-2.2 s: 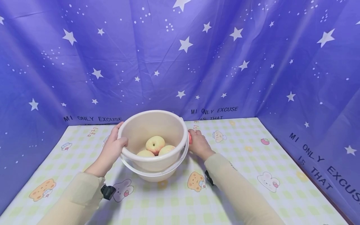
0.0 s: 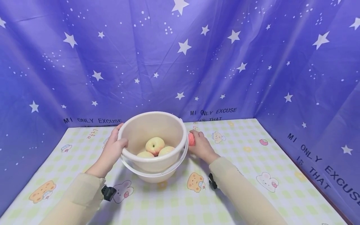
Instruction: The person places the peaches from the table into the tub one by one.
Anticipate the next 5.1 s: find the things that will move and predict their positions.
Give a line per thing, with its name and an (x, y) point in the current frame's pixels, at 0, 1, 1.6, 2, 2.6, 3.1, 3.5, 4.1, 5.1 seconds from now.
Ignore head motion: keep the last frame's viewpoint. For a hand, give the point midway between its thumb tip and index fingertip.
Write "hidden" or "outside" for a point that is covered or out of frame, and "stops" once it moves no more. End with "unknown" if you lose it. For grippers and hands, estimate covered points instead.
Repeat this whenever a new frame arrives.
pink peach: (191, 140) (192, 141) (192, 145) (193, 148) (199, 151) (203, 148) (204, 146) (206, 142) (208, 136)
right hand: (192, 139) (192, 141) (191, 146) (194, 147) (200, 152) (204, 150) (205, 147) (206, 144) (208, 137)

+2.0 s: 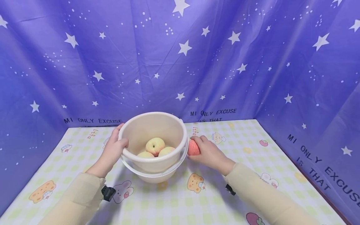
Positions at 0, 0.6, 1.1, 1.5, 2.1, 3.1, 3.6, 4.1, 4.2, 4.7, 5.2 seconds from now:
pink peach: (193, 148) (199, 152) (203, 149) (204, 147) (206, 142) (208, 137) (208, 135) (208, 134) (208, 133) (206, 131) (202, 126)
right hand: (194, 148) (200, 153) (204, 151) (205, 148) (206, 144) (208, 137) (207, 134) (208, 133) (207, 133) (205, 130) (202, 125)

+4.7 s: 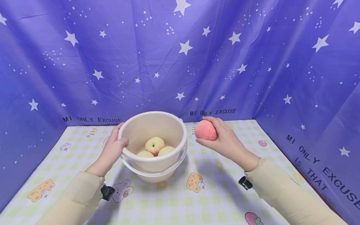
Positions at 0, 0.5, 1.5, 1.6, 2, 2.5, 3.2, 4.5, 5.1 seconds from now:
pink peach: (206, 131) (202, 126) (194, 123) (193, 123) (188, 123) (185, 122) (179, 123) (167, 125) (164, 127)
right hand: (205, 130) (202, 125) (193, 121) (192, 121) (187, 121) (183, 121) (178, 121) (166, 125) (163, 127)

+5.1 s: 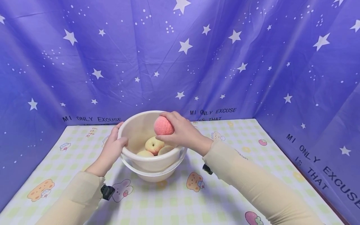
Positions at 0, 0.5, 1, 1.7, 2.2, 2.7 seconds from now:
pink peach: (164, 126) (161, 127) (158, 127) stops
right hand: (163, 126) (159, 127) (157, 127) stops

